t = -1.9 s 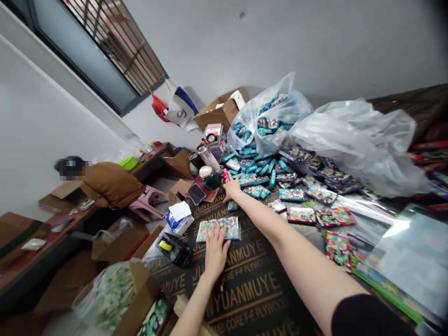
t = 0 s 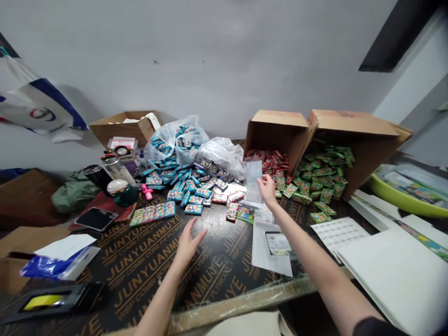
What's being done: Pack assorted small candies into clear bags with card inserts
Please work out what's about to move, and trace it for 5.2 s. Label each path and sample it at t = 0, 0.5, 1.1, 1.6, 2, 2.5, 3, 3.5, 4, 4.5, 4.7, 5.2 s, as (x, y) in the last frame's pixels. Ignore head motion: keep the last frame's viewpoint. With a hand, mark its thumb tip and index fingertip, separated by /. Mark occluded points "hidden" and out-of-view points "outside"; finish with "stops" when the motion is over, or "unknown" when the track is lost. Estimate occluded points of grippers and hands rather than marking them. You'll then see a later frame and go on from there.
clear bag with green card insert: (254, 181) (205, 248) (209, 264) (212, 233) (227, 242) (216, 242) (214, 253) (215, 252) (214, 248) (181, 262) (177, 261) (177, 261)
small blue candy box: hidden hidden hidden hidden hidden (192, 207) (192, 207) (192, 207) (192, 207) (191, 211) (193, 218) (208, 241)
left hand: (204, 230)/(197, 218) (199, 237)/(216, 235) (211, 245)/(217, 240) unknown
right hand: (258, 182)/(257, 180) (208, 225)/(209, 212) (213, 239)/(205, 221) (215, 231)/(218, 232) (228, 220)/(224, 227) (225, 220)/(219, 222) (224, 228)/(220, 227) (222, 227)/(222, 229) (228, 235)/(224, 232) (196, 217)/(194, 208) (199, 223)/(196, 214) (212, 254)/(206, 226)

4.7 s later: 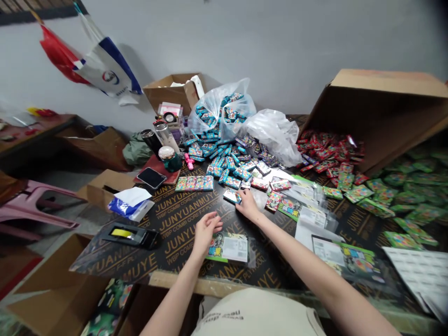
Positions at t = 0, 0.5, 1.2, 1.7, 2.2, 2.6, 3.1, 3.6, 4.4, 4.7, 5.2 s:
clear bag with green card insert: (228, 248) (228, 248) (225, 241) (226, 233) (221, 238) (221, 238) (222, 237) (226, 235) (222, 238) (226, 236) (231, 234)
small blue candy box: (232, 197) (251, 229) (255, 240) (249, 230) hidden hidden hidden hidden hidden hidden hidden
small dark purple candy box: hidden hidden (248, 185) (248, 185) (245, 184) (251, 211) (263, 225) (253, 233) hidden hidden hidden
small red candy box: (273, 201) (273, 201) (273, 201) (273, 201) (273, 201) (273, 201) (273, 201) (273, 201) (249, 234) (260, 226) (257, 234)
left hand: (220, 217)/(217, 213) (247, 232)/(238, 208) (236, 255)/(238, 219) (236, 249)/(231, 212) (212, 189)/(206, 175) (247, 209)/(244, 206) (245, 247)/(240, 214) (237, 248)/(236, 214) (257, 218)/(255, 223) (253, 232)/(247, 217) (241, 248)/(242, 214)
right hand: (237, 203)/(235, 193) (254, 244)/(251, 213) (256, 263)/(256, 223) (252, 246)/(254, 216) (242, 192)/(242, 172) (256, 199)/(243, 214) (262, 238)/(261, 212) (254, 257)/(256, 218) (260, 236)/(261, 208) (261, 241)/(262, 214) (257, 256)/(256, 215)

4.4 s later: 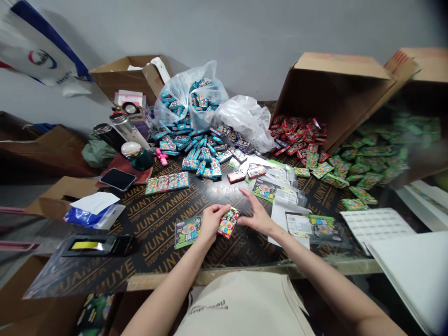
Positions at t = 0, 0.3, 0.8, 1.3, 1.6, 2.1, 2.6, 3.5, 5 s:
clear bag with green card insert: (198, 231) (202, 228) (209, 224) (208, 228) (208, 228) (206, 232) (212, 231) (245, 239) (250, 238)
small red candy box: (228, 222) (239, 212) (237, 220) hidden hidden hidden hidden hidden hidden
small green candy box: (302, 172) (302, 172) (302, 172) (305, 167) (303, 166) (246, 216) (239, 225) hidden hidden
left hand: (232, 206)/(231, 211) (229, 219)/(224, 206) (220, 236)/(219, 204) (220, 232)/(221, 206) (232, 220)/(228, 201) (236, 216)/(238, 212) (222, 242)/(219, 204) (233, 210)/(235, 206) (241, 212)/(246, 212)
right hand: (235, 222)/(236, 195) (238, 226)/(237, 201) (235, 241)/(232, 203) (305, 175)/(299, 160) (298, 176)/(304, 160) (249, 228)/(245, 199) (240, 243)/(234, 206) (248, 208)/(249, 201) (282, 203)/(281, 206)

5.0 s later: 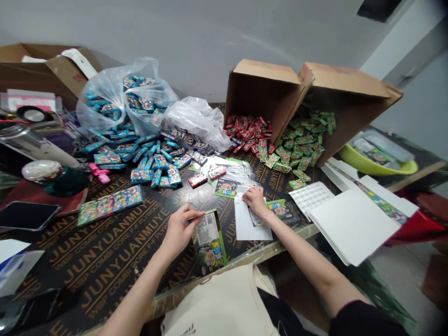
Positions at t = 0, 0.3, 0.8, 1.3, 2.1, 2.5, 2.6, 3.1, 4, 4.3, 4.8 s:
clear bag with green card insert: (209, 242) (209, 241) (204, 245) (192, 245) (196, 237) (194, 252) (194, 253) (193, 252) (96, 203) stops
clear bag with green card insert: (233, 189) (233, 189) (233, 189) (233, 189) (233, 189) (233, 189) (233, 189) (233, 189) (224, 173) (221, 167) (177, 240)
left hand: (200, 218)/(206, 216) (200, 218)/(204, 217) (196, 222)/(199, 221) (181, 222)/(179, 216) (192, 223)/(192, 213) (193, 225)/(194, 223) (192, 225)/(192, 224) (197, 225)/(192, 222) (132, 202)/(133, 194) (161, 192)/(157, 181) (180, 227)/(195, 221)
right hand: (244, 198)/(243, 200) (246, 196)/(244, 198) (199, 213)/(206, 212) (240, 189)/(240, 189) (249, 196)/(247, 197) (194, 213)/(201, 211) (192, 217)/(199, 215) (190, 219)/(196, 211) unknown

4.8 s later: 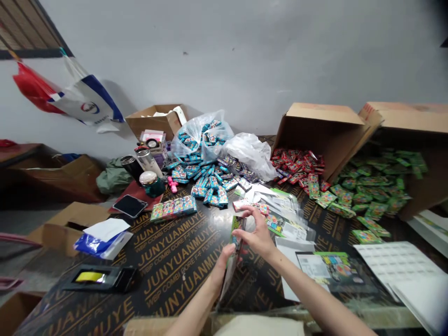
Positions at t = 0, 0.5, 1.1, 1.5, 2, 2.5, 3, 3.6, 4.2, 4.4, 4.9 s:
clear bag with green card insert: (232, 257) (229, 268) (230, 255) (246, 262) (247, 269) (247, 271) (246, 274) (218, 252) (210, 269) (210, 269) (213, 257)
small blue candy box: hidden hidden hidden hidden (224, 196) (224, 196) (224, 196) (224, 196) (223, 236) (239, 243) (245, 253)
left hand: (233, 245)/(244, 244) (234, 256)/(241, 245) (226, 243)/(229, 252) (243, 265)/(244, 254) (237, 243)/(239, 238) (241, 245)/(240, 241) (239, 250)/(241, 251) (195, 236)/(193, 235) (221, 232)/(223, 237) (235, 253)/(233, 246) (223, 275)/(223, 236)
right hand: (235, 231)/(243, 213) (242, 256)/(231, 230) (238, 251)/(232, 239) (245, 233)/(246, 230) (252, 236)/(250, 233) (253, 240)/(250, 241) (259, 255)/(253, 247) (228, 218)/(229, 193) (223, 258)/(225, 215) (244, 260)/(237, 228) (248, 272)/(243, 240)

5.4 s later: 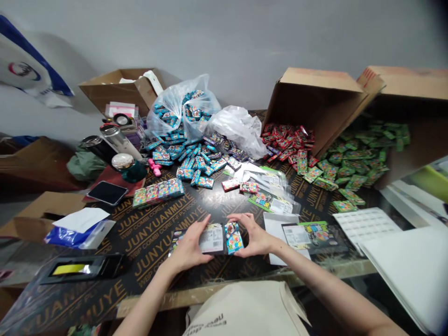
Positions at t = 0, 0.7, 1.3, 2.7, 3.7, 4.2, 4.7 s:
small dark purple candy box: (229, 171) (232, 166) (224, 208) (234, 226) hidden hidden hidden
small red candy box: (249, 188) (249, 188) (249, 188) (249, 188) (233, 207) (244, 221) (241, 226)
left hand: (209, 253)/(210, 217) (215, 250)/(211, 214) (225, 208)/(227, 214) (213, 248)/(208, 211) (227, 215)/(226, 210) (226, 244)/(220, 212) (220, 250)/(214, 212)
right hand: (239, 256)/(229, 220) (230, 178)/(234, 165) (225, 209)/(223, 193) (242, 237)/(232, 204) (240, 212)/(241, 192) (244, 238)/(242, 209) (245, 247)/(240, 212)

